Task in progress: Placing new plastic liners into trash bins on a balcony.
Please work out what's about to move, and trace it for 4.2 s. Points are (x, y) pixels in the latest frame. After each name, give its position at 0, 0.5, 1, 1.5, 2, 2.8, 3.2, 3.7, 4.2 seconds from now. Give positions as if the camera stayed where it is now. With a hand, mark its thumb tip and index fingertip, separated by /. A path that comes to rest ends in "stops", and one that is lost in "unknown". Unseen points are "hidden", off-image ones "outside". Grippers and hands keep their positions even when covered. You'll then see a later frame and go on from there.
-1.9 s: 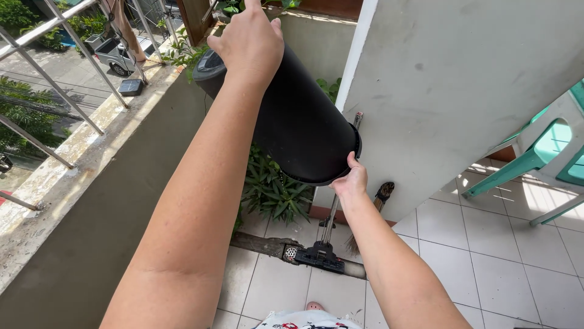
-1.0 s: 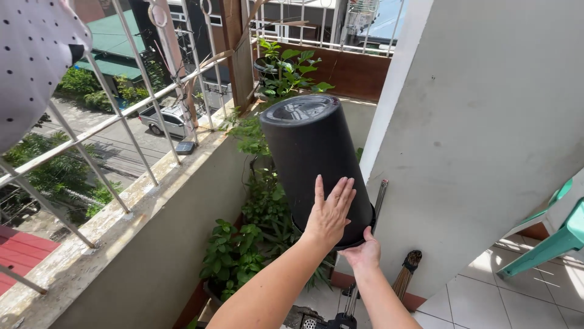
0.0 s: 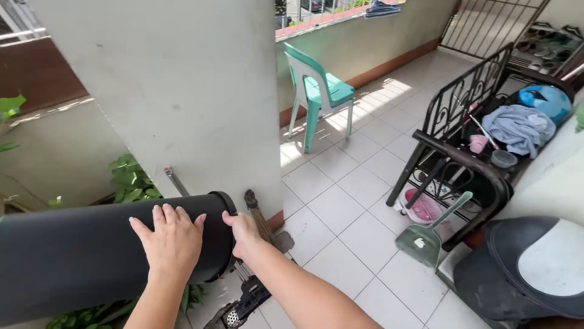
black plastic trash bin: (109, 256) (324, 187) (430, 110) (487, 133) (464, 187) (457, 225) stops
roll of pink trash bags: (477, 143) (477, 143) (477, 143) (477, 143) (477, 143) (477, 143) (477, 143) (485, 155) (490, 156)
left hand: (200, 216)/(174, 214) (348, 118)/(333, 146) (432, 80)/(431, 87) (474, 90)/(475, 92) (457, 128)/(455, 131) (506, 120)/(498, 122) (504, 130)/(502, 131) (488, 151)/(482, 154) (491, 150)/(488, 158)
right hand: (226, 210)/(223, 214) (357, 149)/(363, 149) (450, 86)/(450, 88) (523, 100)/(532, 100) (514, 136)/(523, 136) (529, 117)/(541, 117) (511, 133)/(518, 136) (492, 159)/(494, 166) (491, 155)/(494, 160)

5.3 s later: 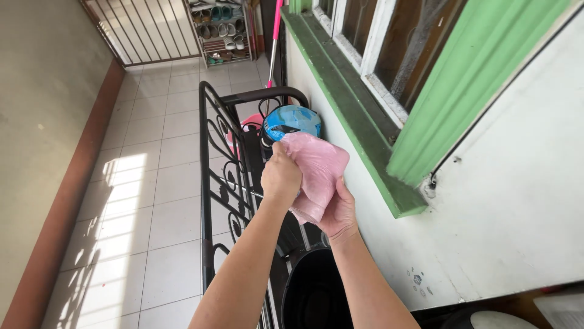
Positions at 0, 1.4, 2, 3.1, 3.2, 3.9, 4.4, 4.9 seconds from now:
roll of pink trash bags: (315, 174) (275, 253) outside outside outside outside outside outside
pink plastic bin liner: hidden hidden hidden hidden hidden hidden outside (404, 320)
left hand: (295, 156)/(284, 151) (272, 183)/(242, 182) (369, 284)/(379, 261) (332, 245)/(343, 214) (328, 245)/(336, 210) (361, 250)/(361, 200) (364, 263)/(358, 205) (369, 257)/(341, 184)
right hand: (342, 175)/(314, 164) (364, 247)/(364, 223) (374, 293)/(393, 228) (462, 289)/(468, 287) (472, 296)/(476, 289) (398, 286)/(403, 232) (399, 321)/(388, 287) (426, 310)/(421, 262)

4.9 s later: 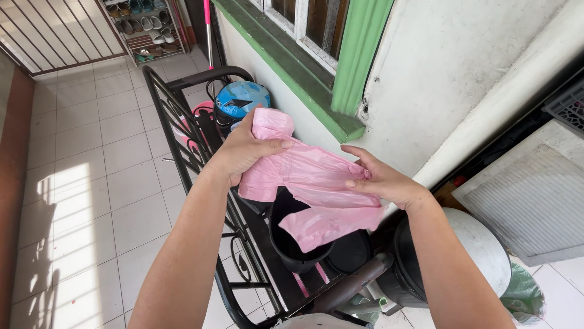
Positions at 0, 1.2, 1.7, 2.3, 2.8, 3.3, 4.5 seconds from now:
roll of pink trash bags: (266, 154) (276, 143) (197, 131) (306, 142) (311, 105) (304, 91) (320, 94)
pink plastic bin liner: (333, 201) (282, 239) (297, 221) (306, 202) (314, 156) (304, 144) (318, 135)
left hand: (289, 145)/(262, 107) (299, 141)/(279, 98) (209, 116)/(185, 97) (295, 133)/(287, 138) (305, 111)/(292, 122) (300, 100)/(295, 98) (326, 143)/(314, 132)
right hand: (344, 183)/(338, 159) (305, 161)/(304, 175) (357, 162)/(364, 182) (319, 150)/(331, 136) (330, 120)/(328, 114) (313, 117)/(311, 104) (334, 100)/(325, 104)

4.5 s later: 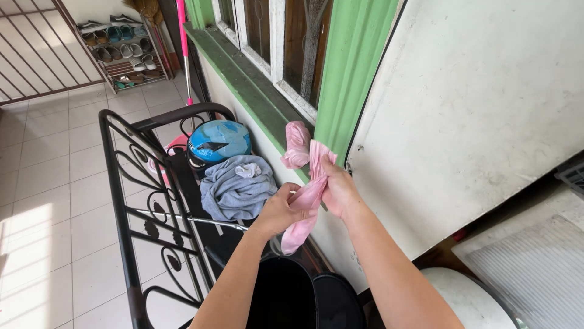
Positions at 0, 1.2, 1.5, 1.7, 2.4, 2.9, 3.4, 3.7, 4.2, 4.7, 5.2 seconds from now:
pink plastic bin liner: (306, 199) (291, 280) (248, 292) (272, 291) (290, 278) (313, 233) (322, 206) outside (287, 323) (263, 304) (275, 301)
left hand: (315, 212)/(301, 193) (298, 291)/(287, 268) (309, 301)/(295, 273) (303, 293)/(299, 276) (219, 248)/(226, 242) (212, 247)/(207, 221) (245, 270)/(247, 255) (244, 326)/(239, 286) outside/(235, 284) outside/(227, 312) (214, 302)/(217, 296)
right hand: (325, 157)/(314, 160) (312, 273)/(312, 276) (303, 273)/(298, 283) (315, 276)/(306, 283) (386, 303)/(367, 288) (390, 282)/(415, 268) (375, 303)/(376, 292) outside outside (233, 316)/(234, 293) (223, 283)/(222, 279)

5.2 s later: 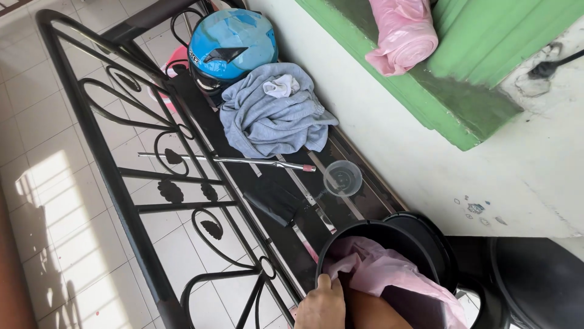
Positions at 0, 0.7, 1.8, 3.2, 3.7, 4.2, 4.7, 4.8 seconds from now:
pink plastic bin liner: (388, 279) (381, 299) (388, 281) (386, 295) (378, 292) (376, 290) (382, 299) (386, 301)
left hand: (330, 295)/(329, 285) (342, 253)/(347, 249) (352, 300)/(331, 275) outside outside outside outside outside
right hand: (310, 252)/(305, 246) (401, 254)/(397, 249) (445, 302)/(440, 296) outside outside outside outside outside

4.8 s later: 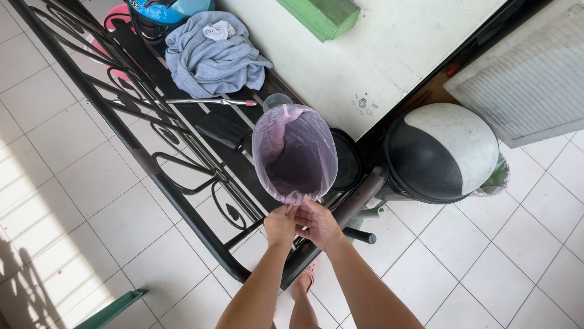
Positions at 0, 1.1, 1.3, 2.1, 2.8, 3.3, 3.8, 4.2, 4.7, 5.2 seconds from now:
pink plastic bin liner: (295, 155) (288, 150) (291, 149) (286, 149) stops
left hand: (294, 206)/(293, 207) (279, 204)/(277, 205) (285, 217)/(281, 201) (285, 202)/(286, 205) (274, 186)/(272, 189) (276, 189)/(272, 190) (275, 199)/(274, 194) (277, 187)/(276, 194) (278, 188)/(272, 190) (277, 190)/(272, 192)
right hand: (302, 201)/(293, 205) (283, 203)/(285, 205) (286, 201)/(287, 203) (291, 201)/(292, 203) (291, 192)/(292, 198) stops

